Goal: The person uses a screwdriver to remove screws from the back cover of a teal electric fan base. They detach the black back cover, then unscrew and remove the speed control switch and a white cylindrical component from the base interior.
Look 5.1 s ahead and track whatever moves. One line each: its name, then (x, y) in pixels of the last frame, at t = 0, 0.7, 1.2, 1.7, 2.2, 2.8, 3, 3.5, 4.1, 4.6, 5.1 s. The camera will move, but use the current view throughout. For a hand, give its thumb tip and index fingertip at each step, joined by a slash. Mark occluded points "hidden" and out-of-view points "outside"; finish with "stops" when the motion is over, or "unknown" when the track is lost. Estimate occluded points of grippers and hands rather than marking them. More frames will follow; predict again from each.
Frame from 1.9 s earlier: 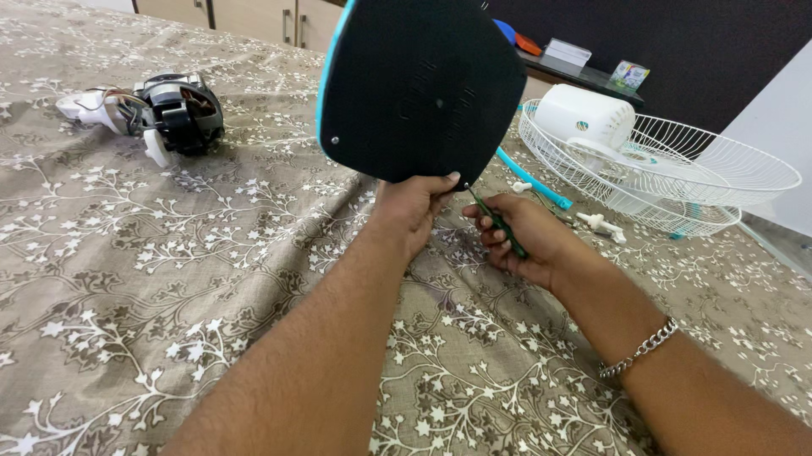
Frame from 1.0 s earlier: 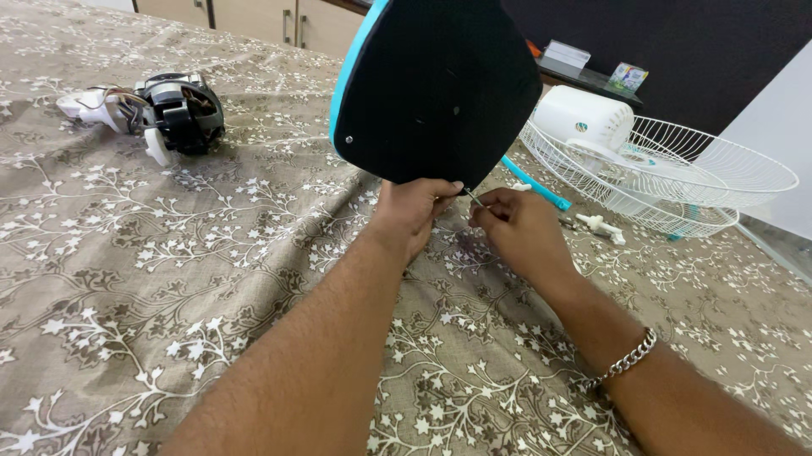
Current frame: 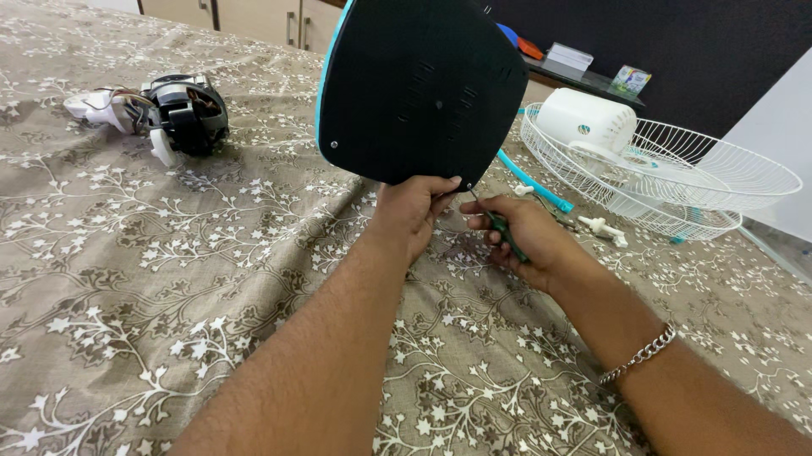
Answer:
teal fan base with black cover: (421, 87) (431, 87) (434, 87) (432, 88) (442, 90) (443, 94) (446, 94) (447, 94) (451, 97) (426, 93) (399, 97)
green-handled screwdriver: (499, 225) (501, 227) (502, 225) (502, 226) (481, 202) (480, 204) (478, 206) (479, 204) (477, 204) (485, 201) (491, 189)
small silver screw: (468, 186) (469, 187) (471, 187) (471, 187) (472, 190) (471, 193) (468, 193) (469, 192) (468, 194) (471, 187) (477, 171)
small silver screw: (334, 144) (338, 144) (343, 145) (341, 145) (349, 146) (350, 150) (354, 152) (354, 152) (358, 153) (329, 153) (318, 164)
left hand: (453, 181)/(436, 160) (458, 182)/(448, 163) (460, 183)/(446, 165) (459, 182)/(448, 161) (461, 186)/(447, 163) (460, 190)/(449, 168) stops
right hand: (487, 200)/(464, 211) (492, 206)/(463, 216) (494, 202)/(468, 215) (492, 202)/(469, 215) (488, 209)/(475, 213) (488, 211)/(480, 218) (483, 213)/(475, 218) (488, 208)/(481, 209) (486, 215)/(482, 214) (479, 205)/(480, 205) (483, 192)/(477, 204)

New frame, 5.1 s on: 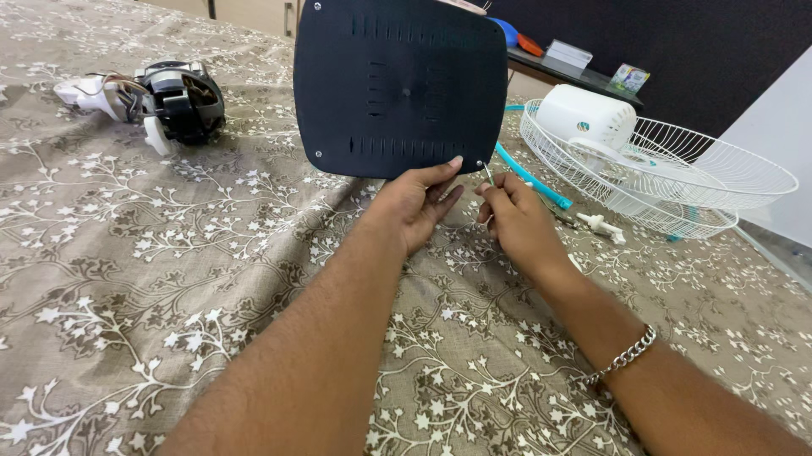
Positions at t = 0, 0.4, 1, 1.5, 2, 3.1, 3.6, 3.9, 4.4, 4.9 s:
teal fan base with black cover: (401, 86) (416, 85) (429, 83) (439, 82) (453, 88) (470, 88) (458, 86) (441, 86) (453, 83) (467, 89)
green-handled screwdriver: (492, 182) (508, 178) (512, 182) (518, 181) (516, 183) (516, 188) (502, 186) (518, 185) (506, 186) (514, 187)
small silver screw: (478, 163) (479, 170) (485, 175) (485, 181) (488, 192) (485, 196) (479, 192) (475, 189) (481, 185) hidden
small silver screw: (317, 153) (325, 137) (338, 125) (352, 117) (362, 113) (381, 124) (376, 111) (361, 103) (365, 108) (375, 122)
left hand: (456, 165)/(450, 163) (457, 167)/(446, 153) (467, 169)/(444, 158) (473, 178)/(449, 151) (474, 181)/(455, 160) (475, 194)/(459, 155) (471, 187)/(443, 149) (464, 182)/(436, 155) (470, 181)/(438, 143) (474, 187)/(450, 145)
right hand: (485, 185)/(478, 197) (487, 180)/(489, 195) (479, 182)/(492, 200) (487, 185)/(491, 196) (493, 200)/(501, 194) (491, 198)/(491, 211) (483, 207)/(494, 196) (494, 201)/(502, 199) (486, 183)/(482, 207) (491, 188)/(481, 201)

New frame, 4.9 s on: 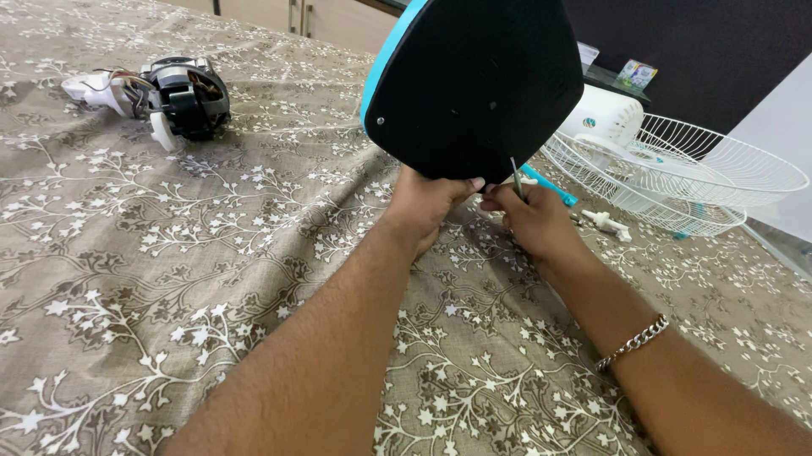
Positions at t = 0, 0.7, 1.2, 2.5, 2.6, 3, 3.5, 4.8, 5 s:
teal fan base with black cover: (472, 86) (473, 86) (464, 85) (475, 90) (473, 90) (478, 90) (476, 89) (435, 86) (435, 85)
green-handled screwdriver: (519, 185) (511, 183) (514, 186) (509, 187) (507, 188) (517, 181) (511, 187) (556, 194) (544, 210)
small silver screw: (379, 120) (381, 126) (378, 115) (396, 117) (393, 117) (399, 115) (397, 115) (361, 109) (360, 109)
left hand: (478, 185)/(455, 143) (479, 186)/(466, 152) (477, 186)/(446, 141) (479, 190)/(452, 143) (478, 191)/(452, 147) (481, 191)/(450, 145) (481, 189)/(453, 144) (468, 175)/(434, 143) (470, 174)/(436, 142)
right hand: (496, 186)/(485, 200) (487, 202)/(502, 193) (496, 189)/(493, 210) (489, 196)/(504, 214) (490, 193)/(495, 213) (488, 194)/(498, 202) (487, 192)/(494, 209) (532, 211)/(537, 210) (523, 227)/(526, 222)

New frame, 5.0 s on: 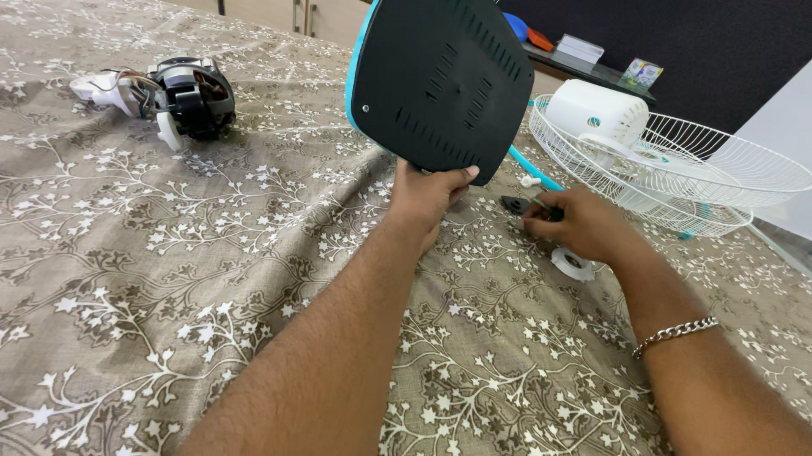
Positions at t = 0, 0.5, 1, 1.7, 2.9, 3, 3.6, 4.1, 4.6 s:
teal fan base with black cover: (440, 84) (461, 92) (420, 101) (479, 105) (518, 118) (517, 121) (501, 115) stops
green-handled screwdriver: (549, 209) (541, 188) (516, 171) (451, 159) (482, 213) (476, 214) (472, 214) (468, 208) (466, 210)
small silver screw: (365, 108) (395, 68) hidden hidden (436, 173) (441, 178) hidden hidden hidden
left hand: (475, 172)/(440, 140) (432, 113)/(405, 119) (398, 127)/(316, 96) (413, 106)/(397, 108) (440, 126)/(436, 127) (439, 121)/(439, 134) (425, 115)/(426, 118) stops
right hand: (528, 226)/(531, 221) (523, 198)/(521, 200) (511, 170)/(492, 154) (448, 159)/(444, 143) (481, 194)/(463, 202) (473, 192)/(453, 195) (462, 188)/(440, 196) (456, 182)/(440, 193) (456, 187)/(440, 204)

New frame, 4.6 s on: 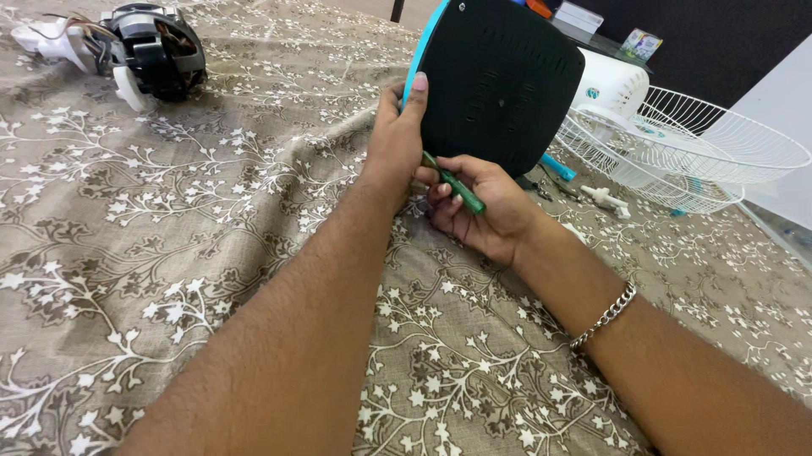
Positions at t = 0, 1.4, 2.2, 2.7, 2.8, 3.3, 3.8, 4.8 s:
teal fan base with black cover: (496, 86) (499, 84) (483, 76) (477, 74) stops
green-handled screwdriver: (454, 184) (444, 168) (451, 168) (463, 168) (455, 163) (455, 164) (466, 169) (461, 163)
left hand: (416, 75)/(419, 85) (427, 82)/(425, 91) (428, 89)/(414, 95) stops
right hand: (444, 158)/(426, 176) (444, 168)/(439, 169) (454, 161)/(438, 176) (451, 168)/(458, 176) (451, 163)/(450, 175) (454, 162)/(458, 178) (449, 168)/(459, 166) (448, 173)/(454, 146)

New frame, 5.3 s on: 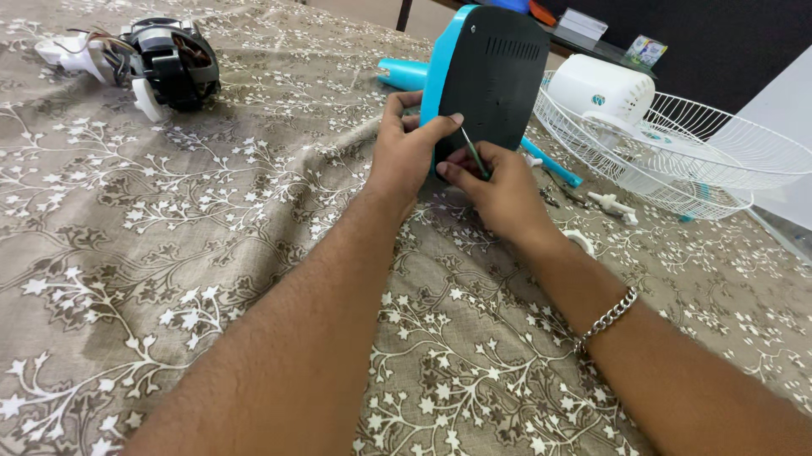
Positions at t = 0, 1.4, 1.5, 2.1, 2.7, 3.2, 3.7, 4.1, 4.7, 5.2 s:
teal fan base with black cover: (485, 86) (481, 90) (477, 91) (482, 89) (475, 96) (475, 98) (475, 96) (474, 97) (477, 99) (469, 98)
green-handled screwdriver: (476, 156) (543, 188) (541, 183) (514, 126) (487, 46) (484, 41) (482, 39) (479, 34) (511, 28) (502, 30)
small silver screw: (473, 28) (443, 28) (438, 29) (446, 26) (451, 23) (453, 26) (454, 23) (453, 26) hidden hidden
left hand: (455, 119)/(429, 97) (433, 93)/(417, 84) (425, 93)/(412, 85) (441, 95)/(400, 64) (463, 33)/outside (463, 42)/(448, 2) (462, 41)/outside (465, 38)/(451, 5) (458, 33)/(448, 28) (449, 31)/(439, 24)
right hand: (444, 171)/(452, 174) (521, 211)/(515, 205) (522, 206)/(516, 196) (517, 109)/(495, 103) (501, 46)/(486, 63) (499, 40)/(484, 51) (494, 32)/(479, 49) (492, 34)/(489, 36) (513, 10)/(514, 23) (492, 34)/(494, 15)

